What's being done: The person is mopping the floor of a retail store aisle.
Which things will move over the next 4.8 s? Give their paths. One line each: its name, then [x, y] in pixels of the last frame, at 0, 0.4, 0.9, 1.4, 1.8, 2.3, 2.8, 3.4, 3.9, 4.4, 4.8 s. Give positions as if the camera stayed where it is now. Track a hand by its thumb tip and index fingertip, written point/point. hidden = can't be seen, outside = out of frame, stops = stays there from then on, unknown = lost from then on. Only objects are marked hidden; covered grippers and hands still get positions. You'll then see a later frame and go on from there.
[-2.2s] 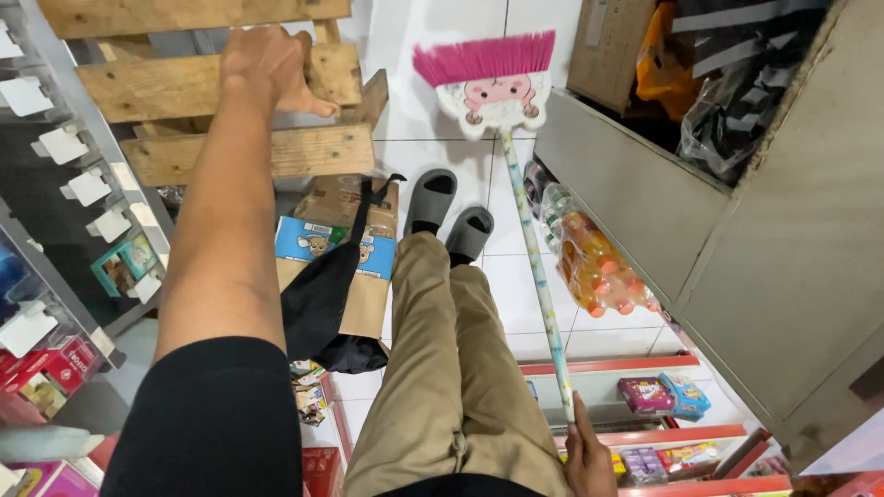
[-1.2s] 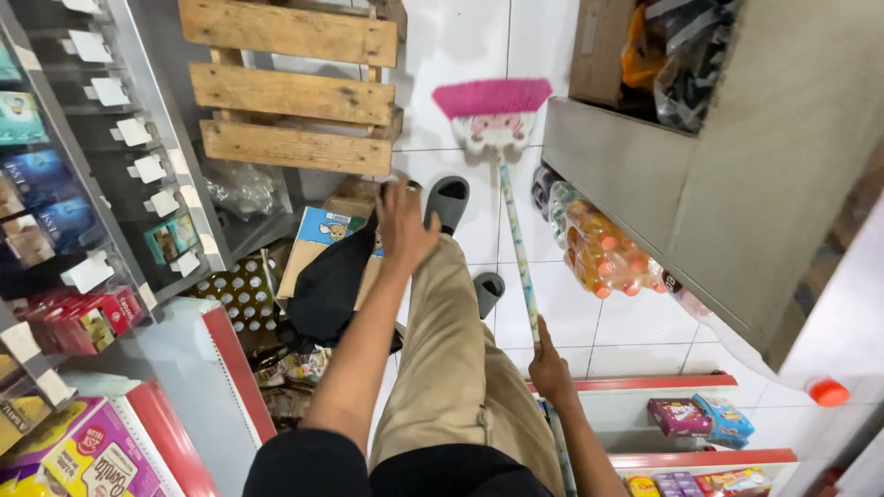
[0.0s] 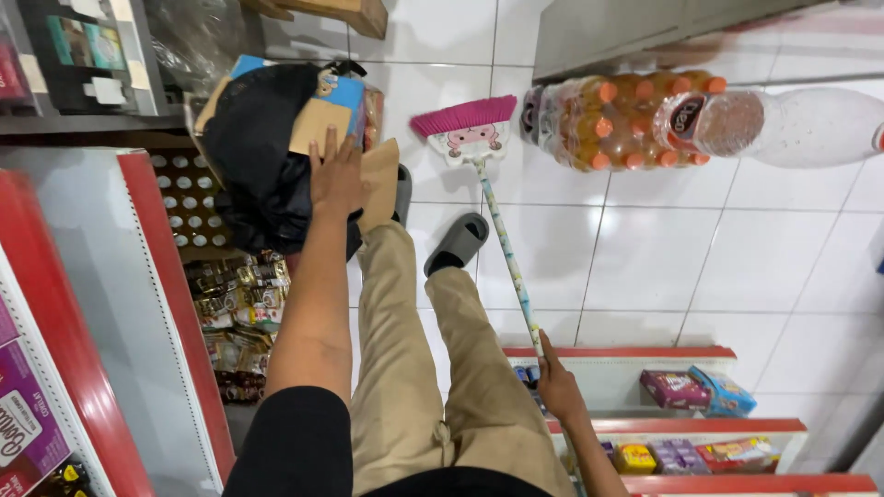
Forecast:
pink-bristled broom with patterned handle: [504, 246] [476, 200] [482, 254] [464, 345] [471, 400] [470, 456] [507, 416] outside [532, 443] [632, 444] [771, 434]
left hand: [365, 186]/[356, 144] [398, 234]/[383, 203] [405, 314]/[405, 292] [452, 459]/[504, 448] [488, 466]/[485, 453] [491, 407]/[476, 401] [516, 389]/[502, 384] [642, 485]/[614, 478] [532, 414]/[517, 409] [594, 426]/[577, 414] [668, 421]/[657, 409]
right hand: [541, 357]/[543, 327] [511, 315]/[512, 280] [499, 364]/[508, 329] outside/[497, 456] outside outside outside outside outside outside outside

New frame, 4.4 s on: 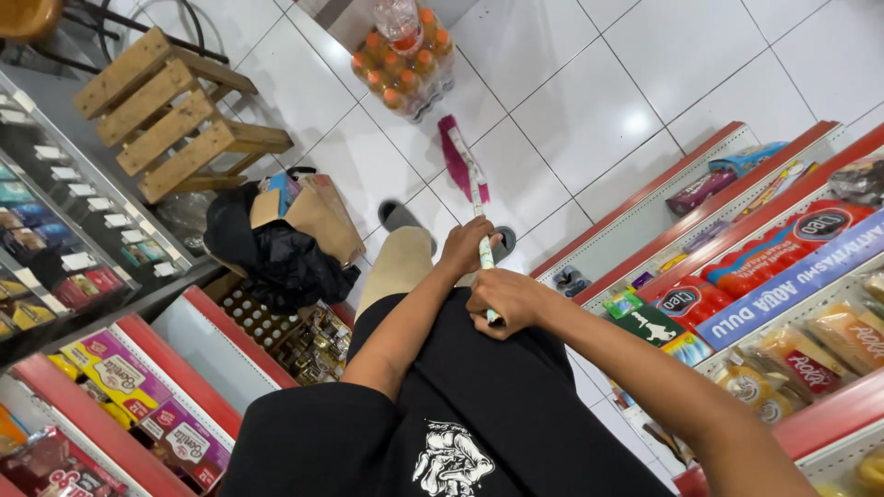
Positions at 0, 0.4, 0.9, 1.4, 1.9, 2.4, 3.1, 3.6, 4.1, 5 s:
pink-bristled broom with patterned handle: [479, 214] [522, 133] [511, 201] [490, 204] [532, 111] [513, 205] [581, 100] [648, 137] [648, 98] outside
left hand: [499, 235]/[487, 237] [522, 189]/[513, 188] [481, 282]/[469, 263] [439, 239]/[443, 237] [487, 167]/[491, 168] [468, 238]/[475, 229] [522, 162]/[522, 153] [585, 217]/[590, 219] [596, 176]/[602, 173] outside
right hand: [479, 315]/[495, 312] [482, 233]/[503, 243] [505, 221]/[486, 247] [472, 187]/[454, 207] [519, 152]/[487, 173] [506, 179]/[479, 192] [554, 89]/[525, 118] [710, 142]/[656, 181] [690, 47]/[663, 76] outside

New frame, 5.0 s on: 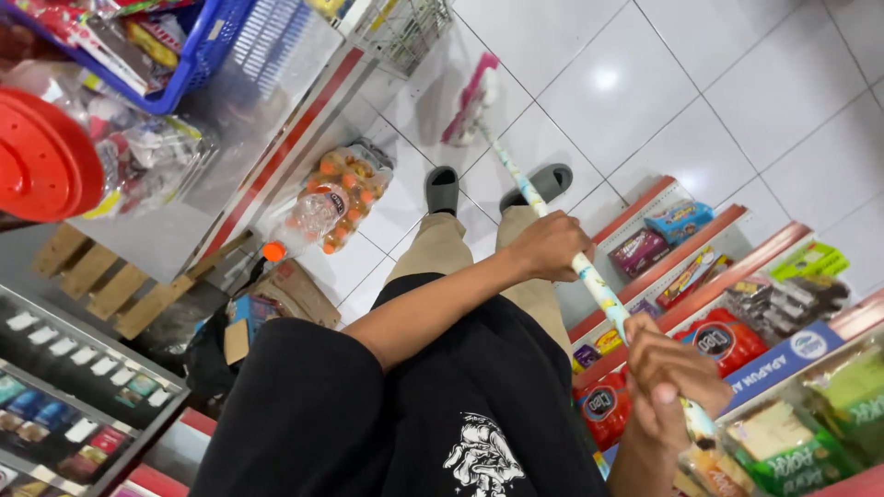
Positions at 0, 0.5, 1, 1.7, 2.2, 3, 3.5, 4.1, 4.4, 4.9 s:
pink-bristled broom with patterned handle: [536, 203] [492, 178] [560, 130] [532, 178] [564, 134] [823, 209] [688, 119] outside outside [717, 92]
left hand: [584, 262]/[571, 259] [530, 183]/[518, 198] [588, 142]/[567, 160] [577, 186]/[555, 200] [581, 152]/[561, 168] [777, 285]/[741, 252] [640, 189]/[633, 175] [570, 48]/[571, 33] [636, 34]/[631, 24] [653, 186]/[662, 172]
right hand: [663, 384]/[656, 395] [560, 249]/[590, 247] [609, 232]/[635, 225] [642, 254]/[659, 270] [598, 231]/[637, 235] outside/[874, 325] [669, 127]/[680, 145] outside outside [733, 58]/[731, 90]

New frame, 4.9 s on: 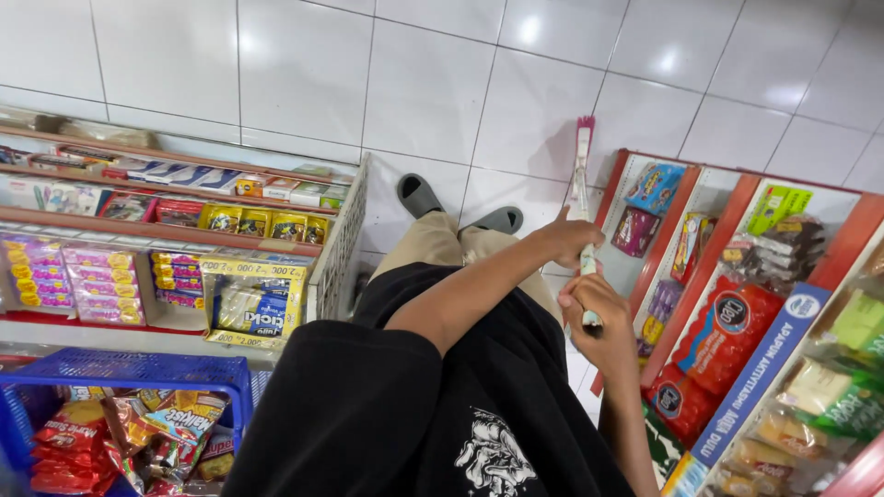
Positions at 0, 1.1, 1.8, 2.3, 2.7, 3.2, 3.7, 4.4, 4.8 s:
pink-bristled broom with patterned handle: [584, 221] [453, 140] [545, 8] outside outside outside outside [388, 36] [291, 63]
left hand: [589, 266]/[591, 249] [503, 176]/[480, 177] [567, 56]/[551, 73] outside/[465, 6] outside outside [414, 2]/[405, 12] [466, 21]/[456, 59] [380, 44]/[377, 70]
right hand: [561, 292]/[573, 306] [543, 220]/[543, 250] [524, 75]/[534, 79] outside outside outside [438, 9]/[464, 12] [367, 71]/[418, 84] [273, 64]/[319, 72]

